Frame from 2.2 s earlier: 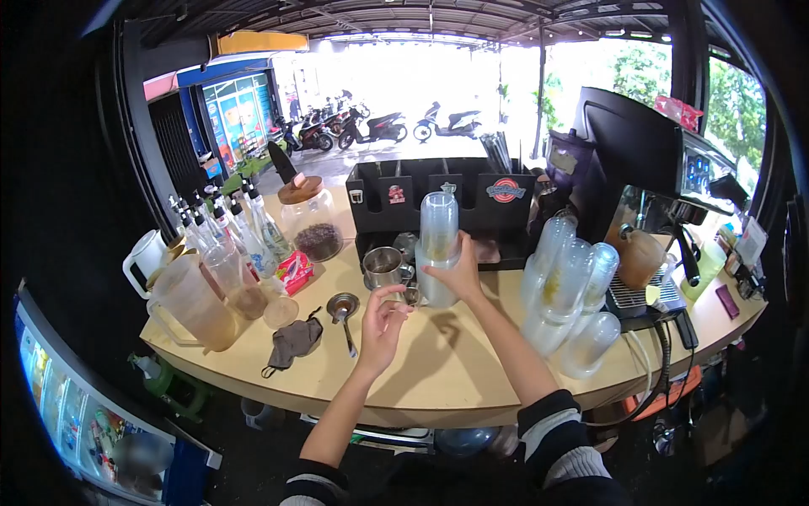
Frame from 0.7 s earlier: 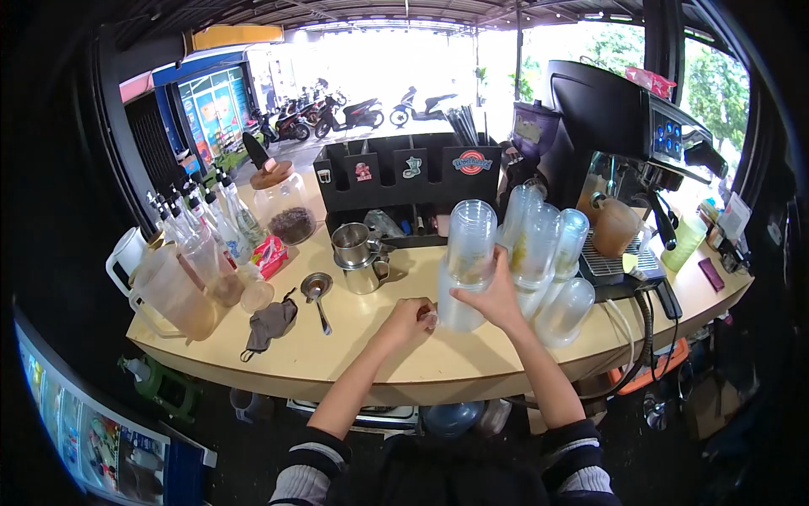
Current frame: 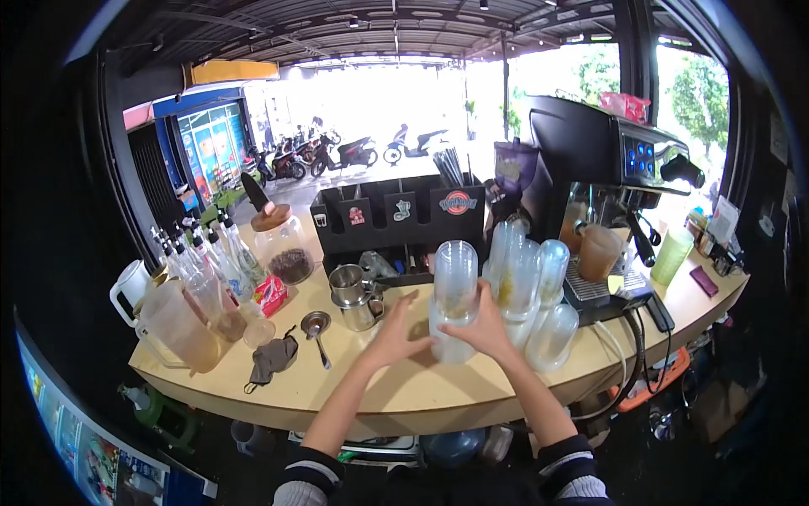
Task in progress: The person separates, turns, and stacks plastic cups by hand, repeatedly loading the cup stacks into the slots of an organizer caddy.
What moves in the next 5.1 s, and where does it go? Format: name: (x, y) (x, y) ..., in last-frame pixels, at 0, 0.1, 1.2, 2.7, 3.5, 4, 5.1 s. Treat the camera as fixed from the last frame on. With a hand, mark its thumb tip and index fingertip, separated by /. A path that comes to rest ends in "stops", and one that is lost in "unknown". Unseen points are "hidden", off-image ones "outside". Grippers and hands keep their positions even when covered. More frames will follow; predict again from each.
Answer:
stack of clear plastic cups: (454, 301) (454, 301) (412, 292) (412, 292) (446, 295) (446, 295) (457, 300)
clear plastic cup with yellow logo: hidden hidden (343, 283) (347, 198) (395, 154) (423, 193) (422, 202)
left hand: (432, 340)/(416, 293) (461, 337)/(438, 280) (335, 294)/(314, 263) (336, 198)/(313, 176) (399, 151)/(370, 135) (426, 196)/(420, 171) (449, 335)/(435, 282)
right hand: (445, 326)/(475, 279) (442, 325)/(471, 279) (372, 312)/(366, 258) (394, 258)/(399, 230) (439, 266)/(443, 254) (439, 265)/(443, 253) (444, 318)/(481, 261)

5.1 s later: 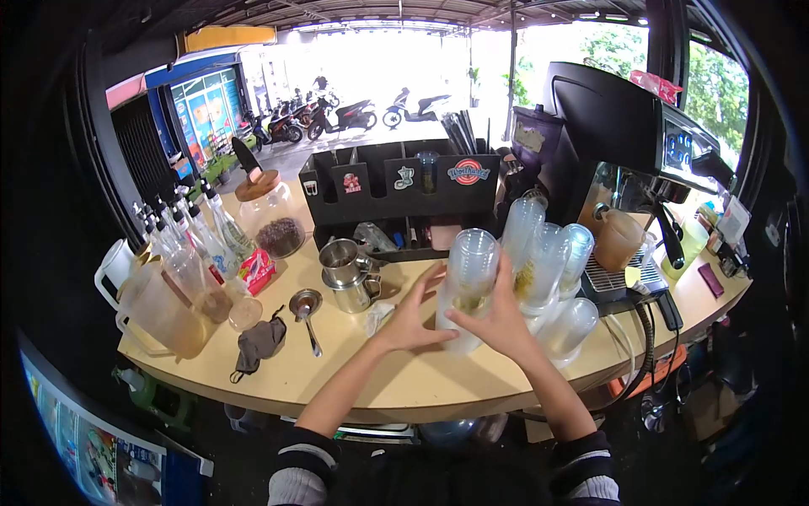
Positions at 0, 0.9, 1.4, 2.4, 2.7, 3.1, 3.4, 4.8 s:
stack of clear plastic cups: (468, 290) (461, 318) (463, 293) (463, 293) (463, 293) (463, 293) (463, 293) (453, 304)
clear plastic cup with yellow logo: hidden (464, 243) (344, 242) (316, 247) (329, 257) (331, 254) (330, 255) (370, 145)
left hand: (456, 329)/(442, 266) (458, 316)/(430, 248) (341, 264)/(312, 212) (323, 287)/(302, 238) (326, 296)/(312, 248) (323, 278)/(315, 235) (322, 279)/(318, 236) (377, 139)/(356, 111)
right hand: (452, 311)/(499, 245) (457, 291)/(496, 214) (391, 274)/(389, 202) (350, 246)/(341, 233) (366, 233)/(350, 239) (369, 228)/(355, 233) (367, 228)/(354, 233) (433, 253)/(447, 244)

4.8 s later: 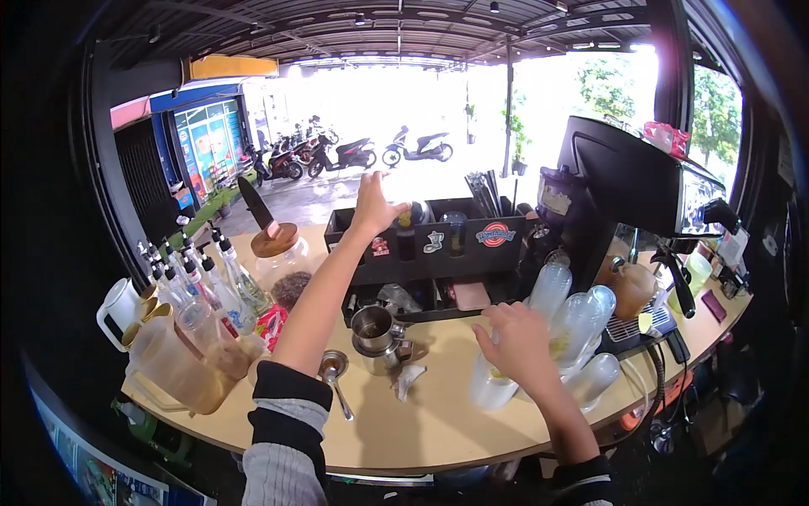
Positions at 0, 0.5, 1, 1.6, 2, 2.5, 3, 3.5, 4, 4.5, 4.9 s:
stack of clear plastic cups: (494, 373) (495, 372) (495, 374) (492, 347) (490, 347) (488, 361) (473, 360) stops
clear plastic cup with yellow logo: (402, 210) (406, 237) stops
clear plastic cup with yellow logo: hidden hidden hidden hidden hidden (496, 326) (437, 297) (354, 311) (355, 322) (370, 327) (375, 330)
left hand: (408, 203)/(386, 171) (409, 239)/(403, 216) (431, 241)/(418, 204) (493, 385)/(480, 336) (492, 383)/(477, 338) (492, 384)/(478, 337) (427, 347)/(391, 260) (338, 316)/(328, 289) (342, 331)/(337, 301) (357, 336)/(353, 308) (361, 333)/(360, 311)
right hand: (478, 329)/(490, 320) (478, 329)/(491, 319) (478, 328)/(489, 315) (483, 386)/(529, 319) (481, 377)/(526, 311) (481, 372)/(515, 314) (460, 338)/(472, 269) (400, 324)/(387, 309) (402, 343)/(389, 328) (414, 326)/(397, 317) (417, 327)/(402, 316)

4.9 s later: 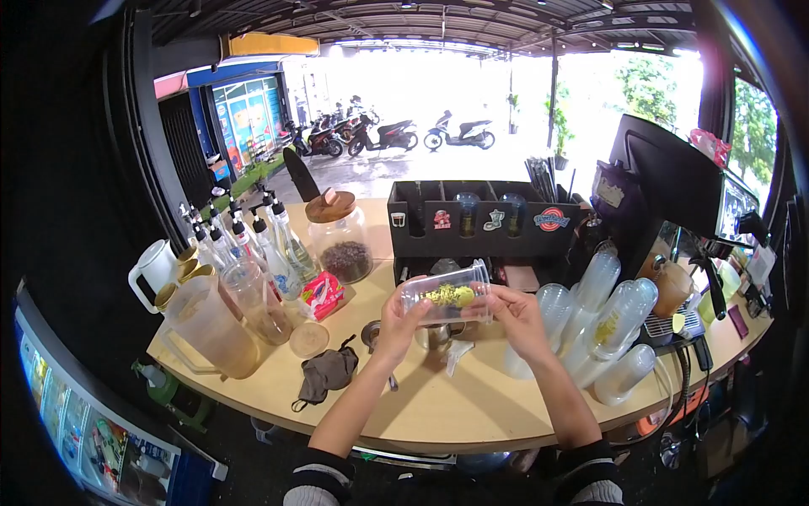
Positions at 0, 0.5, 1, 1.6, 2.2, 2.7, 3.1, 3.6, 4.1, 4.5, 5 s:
clear plastic cup with yellow logo: (445, 296) (448, 294) (455, 231) (510, 169) (514, 202) (513, 205) stops
left hand: (427, 300)/(426, 278) (430, 300)/(429, 281) (438, 227)/(414, 207) (520, 164)/(494, 131) (518, 210)/(508, 184) (520, 217)/(501, 189) (525, 191)/(511, 164) (537, 374)/(526, 310) (541, 362)/(521, 305) stops
right hand: (489, 295)/(472, 285) (490, 297)/(475, 284) (528, 277)/(533, 250) (538, 291)/(537, 288) (538, 293)/(537, 288) (538, 292)/(539, 289) (538, 293)/(539, 287) (536, 365)/(565, 313) (530, 362)/(557, 310) (527, 361)/(553, 316) (527, 362)/(555, 317)

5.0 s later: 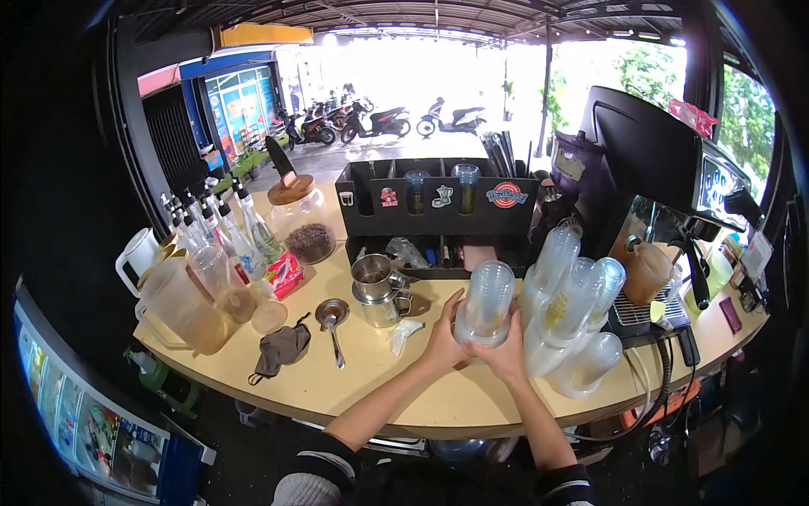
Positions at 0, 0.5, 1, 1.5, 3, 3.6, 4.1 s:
stack of clear plastic cups: (484, 311) (485, 310) (487, 310) (488, 312) (472, 327) stops
clear plastic cup with yellow logo: hidden hidden hidden hidden (379, 277) (375, 270) (385, 233)
left hand: (488, 347)/(461, 288) (487, 350)/(462, 288) (486, 351)/(463, 291) (489, 351)/(469, 297) (375, 316)/(350, 255) (363, 294)/(362, 246) (368, 233)/(358, 213)
right hand: (467, 344)/(504, 297) (467, 342)/(503, 300) (468, 342)/(503, 295) (468, 345)/(502, 296) (430, 270)/(413, 266) (416, 272)/(405, 263) (422, 261)/(420, 242)

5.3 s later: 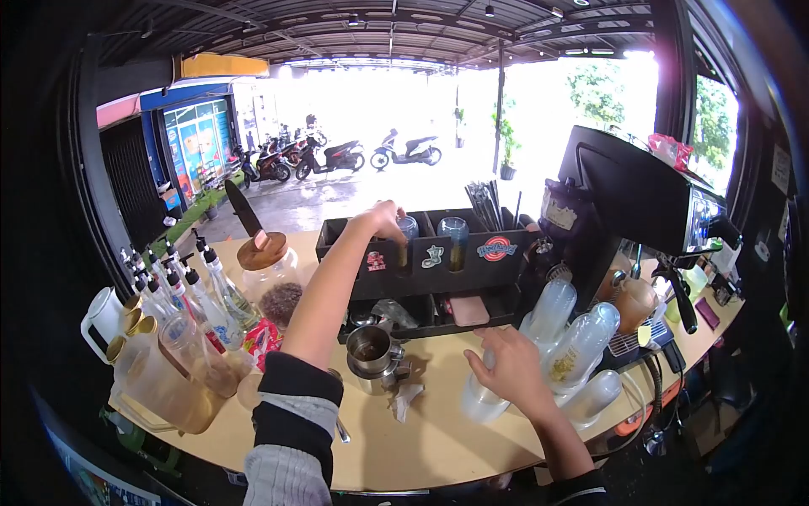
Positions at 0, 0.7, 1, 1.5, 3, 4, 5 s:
clear plastic cup with yellow logo: hidden hidden hidden hidden hidden (438, 378) (380, 357)
left hand: (402, 247)/(400, 217) (405, 255)/(393, 216) (457, 316)/(450, 285) (500, 405)/(482, 366) (502, 406)/(481, 367) (422, 399)/(389, 329) (374, 388)/(355, 338)
right hand: (472, 355)/(483, 334) (473, 355)/(484, 340) (506, 346)/(515, 321) (484, 412)/(521, 347) (486, 412)/(518, 359) (472, 404)/(483, 370) (431, 373)/(418, 360)

